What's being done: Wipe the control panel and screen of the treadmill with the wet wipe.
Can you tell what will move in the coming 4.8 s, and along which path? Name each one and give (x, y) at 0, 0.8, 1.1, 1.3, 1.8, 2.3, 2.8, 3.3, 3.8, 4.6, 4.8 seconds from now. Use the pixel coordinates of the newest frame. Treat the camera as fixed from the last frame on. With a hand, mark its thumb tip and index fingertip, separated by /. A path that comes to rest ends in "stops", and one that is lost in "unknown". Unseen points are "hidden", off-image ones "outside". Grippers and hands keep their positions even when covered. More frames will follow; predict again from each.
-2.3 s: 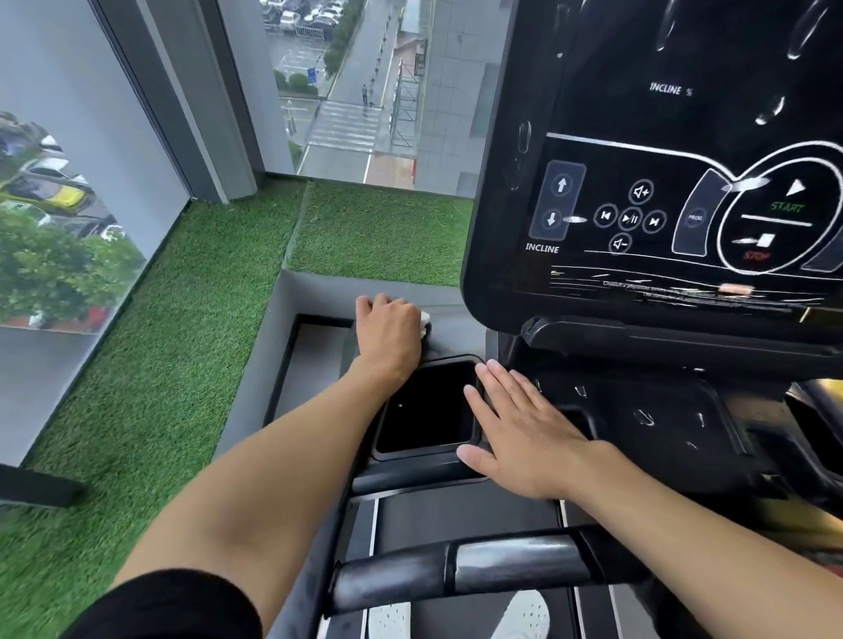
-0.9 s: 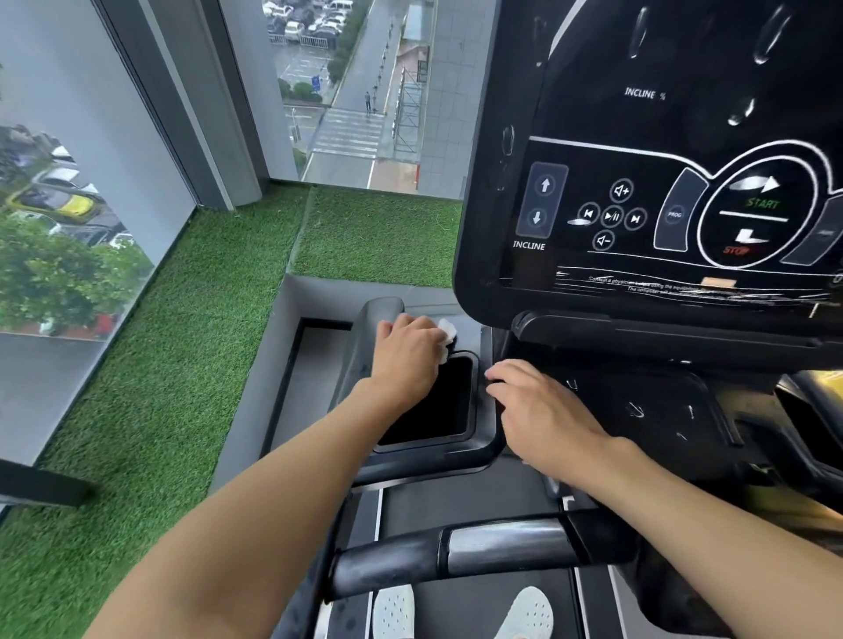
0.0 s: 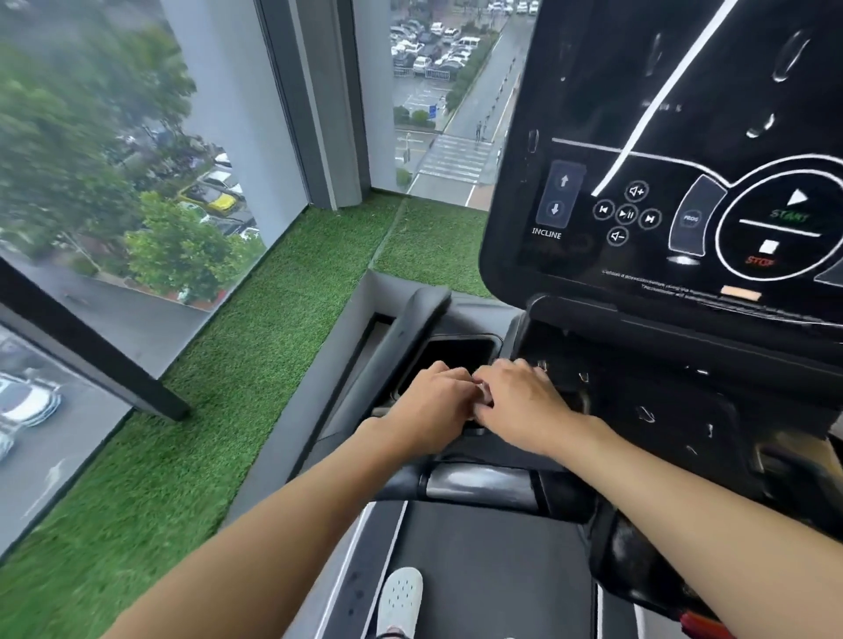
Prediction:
crumpled white wet wipe: (482, 393) (421, 331) (408, 351) (389, 385) (432, 403) (509, 358) (491, 376) (532, 361) (537, 357) (576, 371) (581, 371)
left hand: (463, 403)/(474, 411) (368, 363)/(393, 329) (367, 361)/(389, 325) (375, 359)/(390, 329) (399, 370)/(425, 357) (447, 366)/(470, 360) (477, 369)/(495, 374) (522, 392)/(513, 355) (529, 387)/(517, 347) (532, 385)/(522, 352) (533, 384)/(523, 351)
right hand: (475, 400)/(478, 391) (436, 325)/(431, 328) (422, 346)/(421, 350) (400, 377)/(395, 382) (454, 393)/(439, 399) (535, 356)/(525, 364) (485, 376)/(487, 378) (540, 370)/(545, 370) (560, 390)/(546, 372) (594, 393)/(576, 380) (602, 398)/(579, 379)

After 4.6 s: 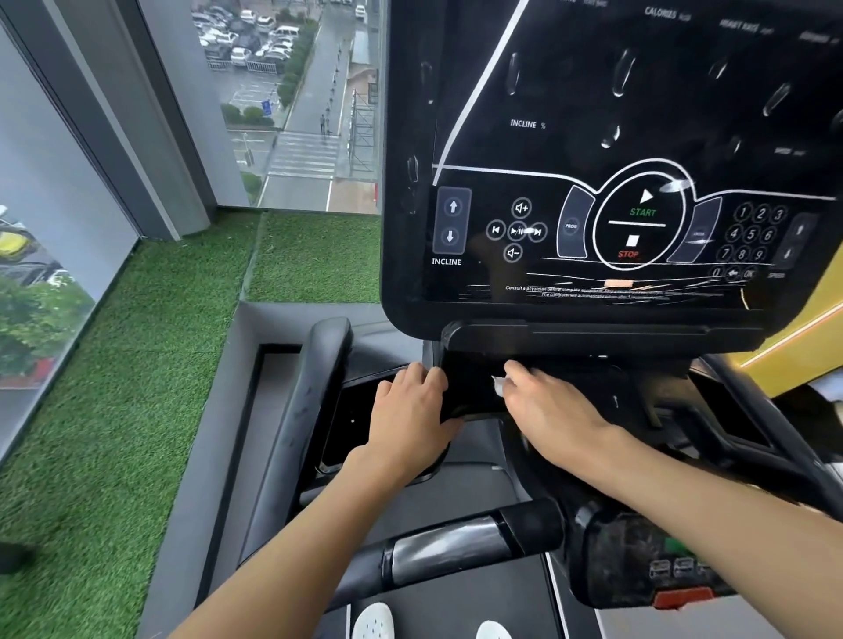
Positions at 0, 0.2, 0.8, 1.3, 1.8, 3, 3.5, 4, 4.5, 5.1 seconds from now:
crumpled white wet wipe: (499, 385) (504, 383) (526, 393) (511, 385) (498, 378) (494, 387) (526, 399) (603, 397) (564, 400) (565, 400)
left hand: (463, 411)/(444, 379) (464, 410)/(445, 378) (515, 382)/(533, 393) (441, 420)/(434, 407) (442, 427)/(425, 407) (446, 422)/(445, 381) (507, 415)/(516, 391) (562, 430)/(542, 371) (561, 446)/(531, 375) (562, 445)/(532, 383)
right hand: (521, 403)/(502, 393) (529, 405)/(504, 391) (522, 384)/(515, 383) (482, 411)/(465, 406) (567, 425)/(542, 405) (531, 402)/(498, 395) (550, 403)/(546, 408) (625, 396)/(610, 402) (582, 402)/(558, 404) (583, 404)/(564, 406)

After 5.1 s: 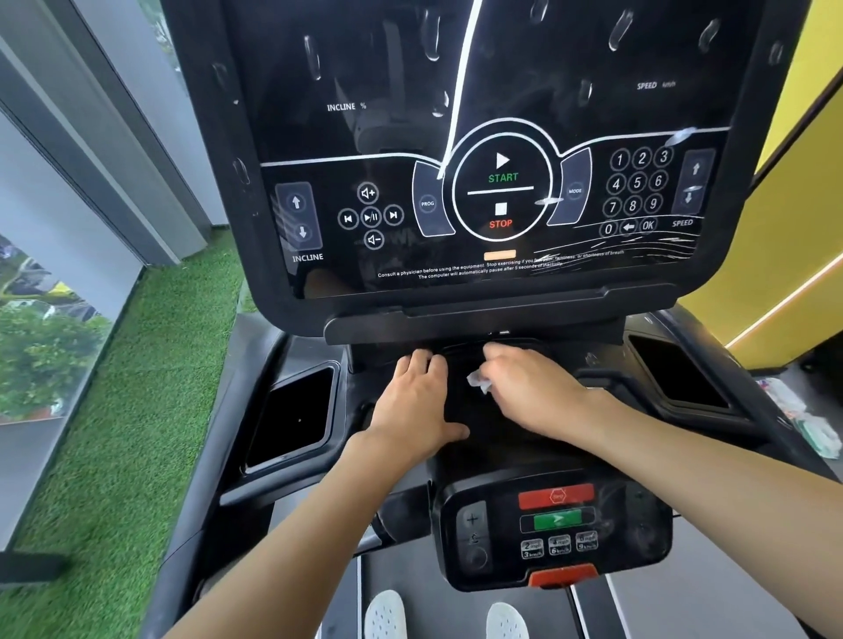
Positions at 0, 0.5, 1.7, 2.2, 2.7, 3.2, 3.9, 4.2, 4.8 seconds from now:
crumpled white wet wipe: (478, 381) (478, 383) (510, 397) (533, 409) (535, 386) (539, 381) (524, 386) (521, 385) (497, 388)
left hand: (471, 427)/(443, 368) (469, 426)/(445, 370) (495, 391)/(514, 406) (517, 386)/(524, 392) (525, 376)/(531, 381) (531, 370)/(538, 378) (518, 398)/(520, 399) (512, 379)/(519, 383) (445, 389)/(466, 369)
right hand: (494, 383)/(479, 388) (488, 386)/(486, 399) (569, 408)/(565, 373) (571, 405)/(562, 364) (568, 404)/(563, 359) (569, 406)/(565, 364) (570, 406)/(564, 364) (571, 405)/(565, 361) (504, 383)/(501, 380)

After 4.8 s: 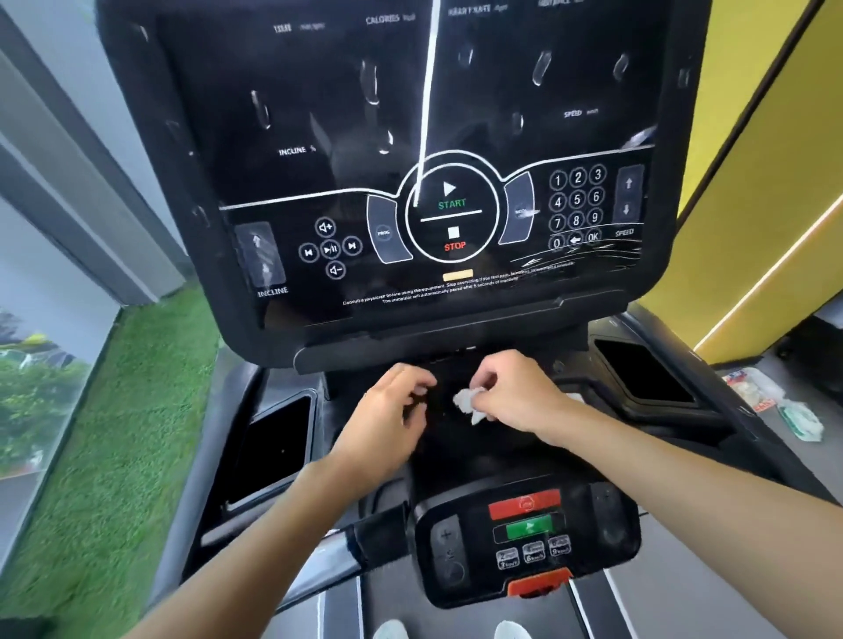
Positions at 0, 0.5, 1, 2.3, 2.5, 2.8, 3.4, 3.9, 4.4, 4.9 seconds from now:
crumpled white wet wipe: (469, 403) (426, 395) (414, 394) (509, 385) (491, 384) (464, 382) (412, 380) (474, 386) (498, 394) (425, 434)
left hand: (418, 408)/(437, 387) (409, 430)/(399, 379) (407, 430)/(398, 381) (378, 423)/(399, 389) (379, 426)/(399, 392) (381, 426)/(400, 394) (390, 423)/(404, 390) (383, 427)/(402, 395) stops
right hand: (475, 397)/(472, 395) (445, 404)/(430, 395) (438, 399)/(417, 387) (536, 384)/(519, 388) (542, 384)/(511, 371) (528, 383)/(500, 364) (442, 393)/(411, 374) (494, 386)/(485, 396) (513, 390)/(515, 404) (425, 431)/(424, 437)

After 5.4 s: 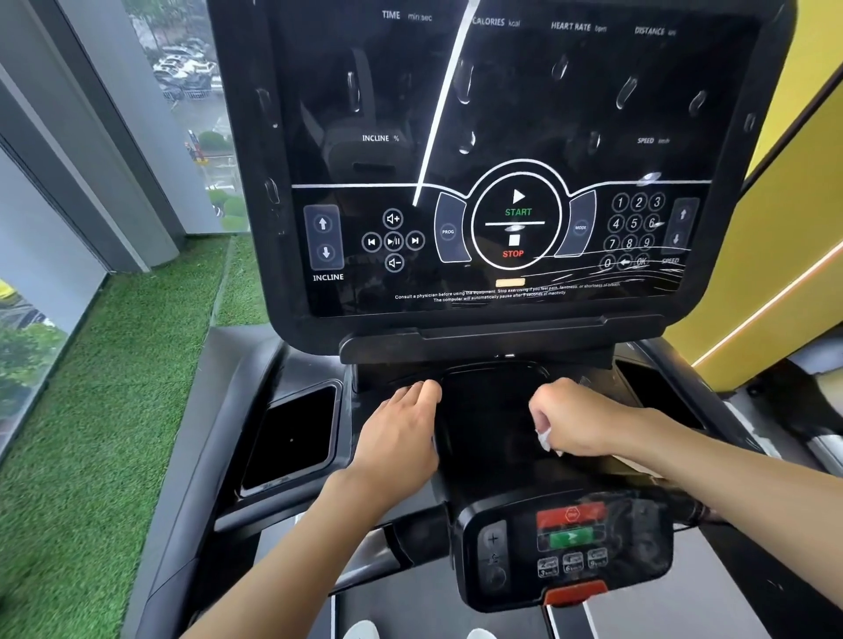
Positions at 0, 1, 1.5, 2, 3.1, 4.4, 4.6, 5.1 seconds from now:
crumpled white wet wipe: (544, 437) (584, 383) (583, 387) hidden (621, 378) hidden hidden hidden
left hand: (415, 424)/(437, 396) (478, 405)/(496, 398) (560, 395)/(555, 380) (568, 405)/(562, 392) (560, 403)/(554, 392) stops
right hand: (552, 433)/(551, 439) (594, 377)/(579, 380) (598, 399)/(575, 376) (586, 408)/(582, 398) (633, 379)/(619, 377) (580, 382)/(561, 383) (609, 396)/(594, 385) (595, 415)/(593, 409)

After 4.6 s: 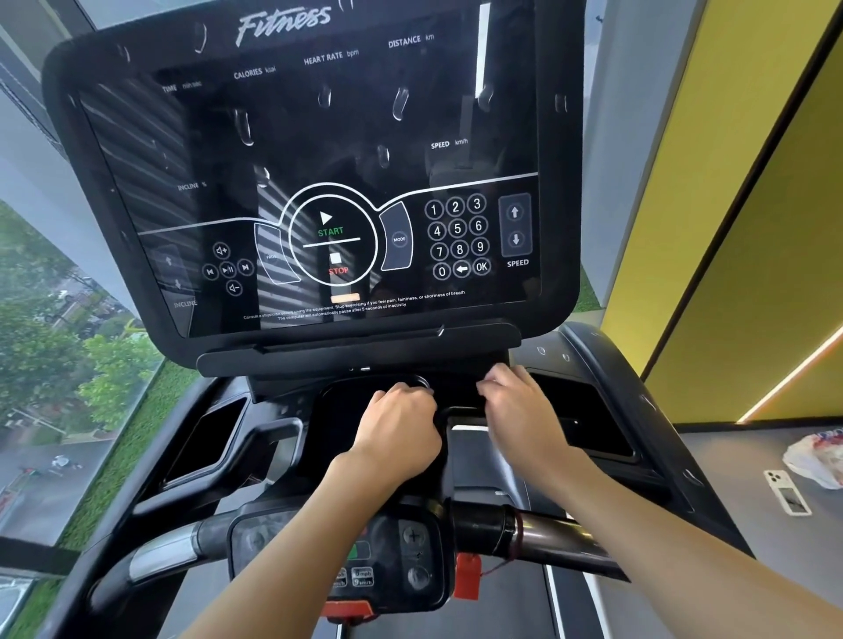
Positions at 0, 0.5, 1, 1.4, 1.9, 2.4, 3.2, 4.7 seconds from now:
crumpled white wet wipe: hidden hidden hidden hidden (574, 380) (538, 348) (545, 351) (563, 357)
left hand: (415, 420)/(430, 409) (415, 417)/(430, 405) (416, 413)/(436, 374) (438, 417)/(460, 388) (518, 401)/(522, 389) (523, 405)/(521, 366) (509, 404)/(519, 369) (505, 406)/(523, 366)
right hand: (501, 412)/(483, 400) (479, 432)/(473, 425) (513, 416)/(500, 412) (504, 416)/(494, 413) (572, 380)/(569, 373) (549, 345)/(548, 348) (551, 350)/(539, 356) (571, 349)/(558, 349)

